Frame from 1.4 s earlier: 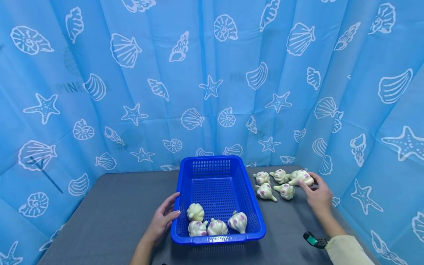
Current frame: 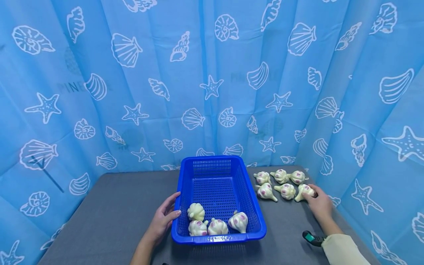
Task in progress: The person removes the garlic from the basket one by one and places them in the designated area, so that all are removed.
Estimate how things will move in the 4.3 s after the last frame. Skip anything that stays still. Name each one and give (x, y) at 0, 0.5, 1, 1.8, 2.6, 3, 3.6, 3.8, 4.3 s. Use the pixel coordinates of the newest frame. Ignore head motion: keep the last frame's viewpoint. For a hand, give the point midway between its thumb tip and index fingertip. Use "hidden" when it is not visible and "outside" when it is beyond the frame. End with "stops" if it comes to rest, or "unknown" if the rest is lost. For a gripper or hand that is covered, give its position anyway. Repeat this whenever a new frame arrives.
right hand: (311, 190) (311, 190) (317, 188) (308, 167) (268, 160) (252, 162) (233, 167) (227, 171) (213, 183)

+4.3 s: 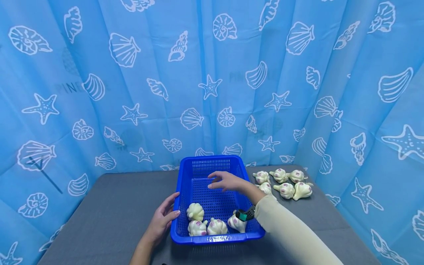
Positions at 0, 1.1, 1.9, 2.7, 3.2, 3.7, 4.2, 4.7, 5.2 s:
white garlic bulb with purple streaks: (195, 212) (195, 212) (197, 210) (204, 194) (211, 185) (212, 197) stops
right hand: (212, 183) (194, 207) (196, 208) (204, 193) (213, 182) (218, 185) (214, 191) stops

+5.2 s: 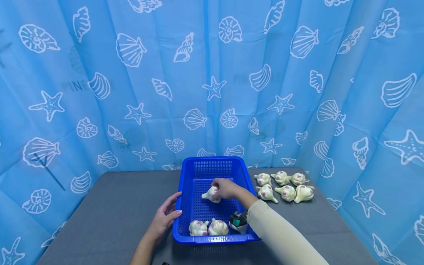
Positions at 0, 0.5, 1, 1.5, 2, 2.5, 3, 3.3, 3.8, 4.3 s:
white garlic bulb with purple streaks: (213, 194) (219, 185) (227, 176) (244, 174) (263, 179) (275, 194) (276, 206) stops
right hand: (215, 195) (220, 185) (230, 176) (248, 173) (267, 178) (280, 192) (280, 204) stops

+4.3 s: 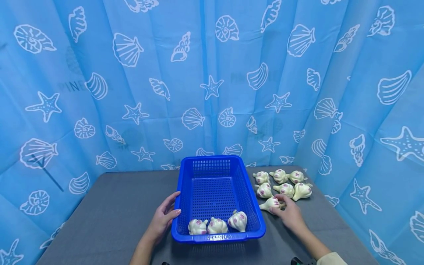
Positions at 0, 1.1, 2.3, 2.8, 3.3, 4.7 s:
right hand: (277, 203) (281, 197) (254, 164) (237, 164) (223, 173) (197, 209)

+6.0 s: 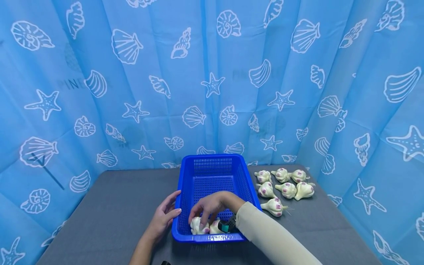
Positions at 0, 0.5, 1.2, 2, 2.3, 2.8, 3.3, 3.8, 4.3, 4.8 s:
white garlic bulb with purple streaks: (199, 226) (200, 217) (203, 200) (219, 184) (229, 179) (248, 175) (269, 178) (287, 187) (293, 197) (296, 205)
right hand: (200, 225) (200, 215) (205, 199) (223, 182) (232, 176) (252, 173) (272, 176) (291, 184) (299, 195) (302, 202)

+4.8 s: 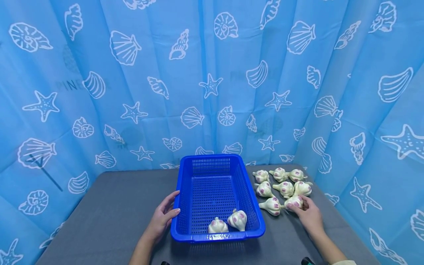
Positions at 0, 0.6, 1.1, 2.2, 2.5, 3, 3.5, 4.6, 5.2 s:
right hand: (299, 200) (298, 202) (298, 201) (298, 187) (287, 178) (262, 172) (242, 172) (214, 201) (210, 217)

